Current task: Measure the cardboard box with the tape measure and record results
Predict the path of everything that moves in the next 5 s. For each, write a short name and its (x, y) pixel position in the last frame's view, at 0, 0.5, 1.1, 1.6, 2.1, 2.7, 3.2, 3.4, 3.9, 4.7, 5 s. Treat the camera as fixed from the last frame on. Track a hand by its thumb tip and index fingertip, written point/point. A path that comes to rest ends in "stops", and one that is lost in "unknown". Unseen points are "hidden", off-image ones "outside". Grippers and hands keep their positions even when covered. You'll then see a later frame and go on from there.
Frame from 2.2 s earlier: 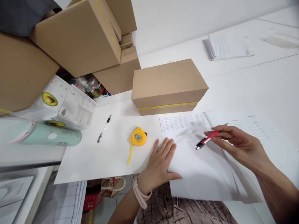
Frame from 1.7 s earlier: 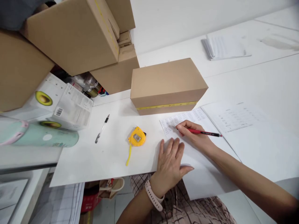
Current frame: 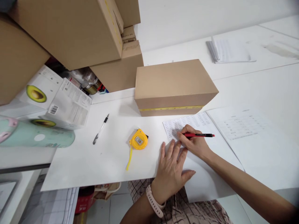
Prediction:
yellow tape measure: (139, 140) (139, 140) (139, 140) (139, 140) (139, 140) (143, 139) (179, 160) (159, 135) (108, 83) (115, 77) (114, 84)
red and black pen: (196, 135) (197, 135) (198, 134) (198, 133) (211, 143) (204, 140) stops
oblong cardboard box with yellow tape: (175, 88) (175, 88) (175, 88) (175, 88) (175, 88) (175, 88) (175, 88) (175, 88) (175, 88) (162, 92) (168, 92)
right hand: (177, 132)/(184, 138) (178, 132)/(185, 137) (179, 132)/(185, 137) (180, 132)/(186, 137) (205, 135)/(196, 128) (215, 136)/(203, 127) (195, 147)/(188, 151) (221, 119)/(216, 122) (210, 66)/(214, 75) (191, 73)/(190, 73) (191, 70)/(188, 73)

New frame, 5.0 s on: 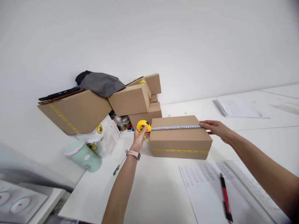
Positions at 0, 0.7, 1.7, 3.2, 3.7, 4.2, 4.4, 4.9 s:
yellow tape measure: (143, 127) (143, 129) (179, 151) (220, 200) (205, 178) (209, 186) (189, 191) (149, 168)
left hand: (146, 125)/(146, 123) (146, 129)/(144, 127) (189, 156)/(175, 147) unknown
right hand: (197, 123)/(197, 125) (196, 124)/(200, 129) (193, 125)/(197, 125) (168, 116)/(170, 121) (169, 117)/(170, 120) (169, 116)/(171, 120) (184, 103)/(181, 109) (201, 133)/(198, 125)

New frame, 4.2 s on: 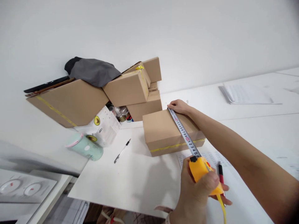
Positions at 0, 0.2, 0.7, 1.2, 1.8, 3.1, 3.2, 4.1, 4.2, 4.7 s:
yellow tape measure: (205, 175) (183, 181) (146, 158) (157, 153) (185, 174) (184, 214) (185, 223) (189, 211) (181, 198) (173, 174)
red and black pen: (222, 182) (222, 182) (222, 182) (222, 182) (222, 182) (222, 182) (222, 182) (222, 182) (220, 185) (236, 204)
oblong cardboard box with yellow tape: (172, 131) (172, 131) (176, 131) (181, 122) (177, 117) (177, 133) (178, 134) (179, 131) stops
left hand: (216, 174)/(206, 165) (201, 192)/(180, 164) (153, 158)/(146, 148) (169, 158)/(157, 140) (202, 190)/(188, 165) outside/(183, 190) outside/(185, 197) outside/(174, 177) (190, 215)/(170, 172) (174, 179)/(171, 162)
right hand: (167, 105)/(170, 109) (185, 90)/(181, 97) (201, 122)/(198, 114) (191, 99)/(190, 104) (189, 98)/(177, 93) (183, 126)/(184, 118) (185, 137)/(186, 128) (209, 186)/(205, 184) (211, 171)/(214, 172) (222, 180)/(211, 172)

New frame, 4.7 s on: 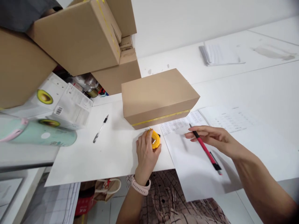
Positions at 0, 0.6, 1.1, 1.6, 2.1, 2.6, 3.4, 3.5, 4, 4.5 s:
red and black pen: (206, 149) (191, 125) (194, 127) (191, 129) (192, 127) (193, 127) (193, 127) (193, 127) (193, 127) (205, 134)
left hand: (156, 143)/(152, 130) (190, 160)/(181, 140) (190, 161)/(181, 141) unknown
right hand: (197, 134)/(187, 130) (173, 126)/(177, 130) (175, 126)/(182, 132) (174, 127)/(180, 133) (174, 127)/(181, 132) (175, 126)/(181, 132) (177, 126)/(182, 132) (177, 126)/(182, 131) (178, 125)/(182, 131) (207, 132)/(197, 124)

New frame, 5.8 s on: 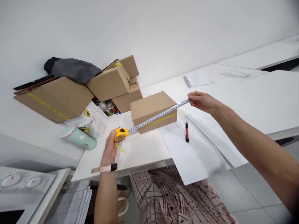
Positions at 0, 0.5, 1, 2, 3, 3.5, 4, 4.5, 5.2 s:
yellow tape measure: (121, 134) (125, 107) (136, 113) (130, 109) (131, 109) (155, 137) (177, 128) (179, 135) (143, 136)
oblong cardboard box with yellow tape: (154, 112) (152, 111) (167, 111) (164, 111) (164, 111) (161, 107) stops
left hand: (118, 129)/(120, 130) (118, 103)/(119, 103) (129, 105)/(132, 108) (125, 101)/(127, 104) (127, 101)/(127, 105) (154, 130)/(157, 126) (169, 116)/(177, 119) (172, 122)/(177, 124) (146, 130)/(142, 127)
right hand: (186, 97)/(189, 98) (166, 94)/(168, 93) (175, 91)/(176, 92) (172, 94)/(173, 93) (174, 95)/(178, 100) (158, 92)/(161, 97) (156, 93)/(161, 96) (155, 91)/(160, 97) (187, 96)/(181, 98)

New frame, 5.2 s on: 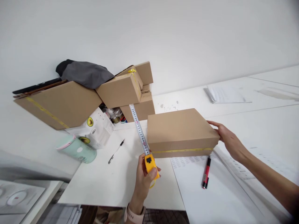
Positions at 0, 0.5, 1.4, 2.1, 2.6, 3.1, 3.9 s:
yellow tape measure: (151, 166) (145, 148) (193, 180) (193, 191) (197, 208) (194, 206) (177, 173)
oblong cardboard box with yellow tape: (181, 133) (182, 129) (178, 119) (178, 122) (172, 132) stops
left hand: (156, 165)/(150, 154) (151, 147)/(144, 138) (205, 192)/(194, 170) (208, 216)/(193, 179) outside/(197, 191) outside/(191, 180) (179, 179)/(175, 161)
right hand: (220, 123)/(208, 122) (201, 106)/(200, 111) (189, 105)/(174, 101) (182, 107)/(178, 101) (206, 130)/(193, 126) (222, 169)/(208, 154) (211, 170)/(203, 166)

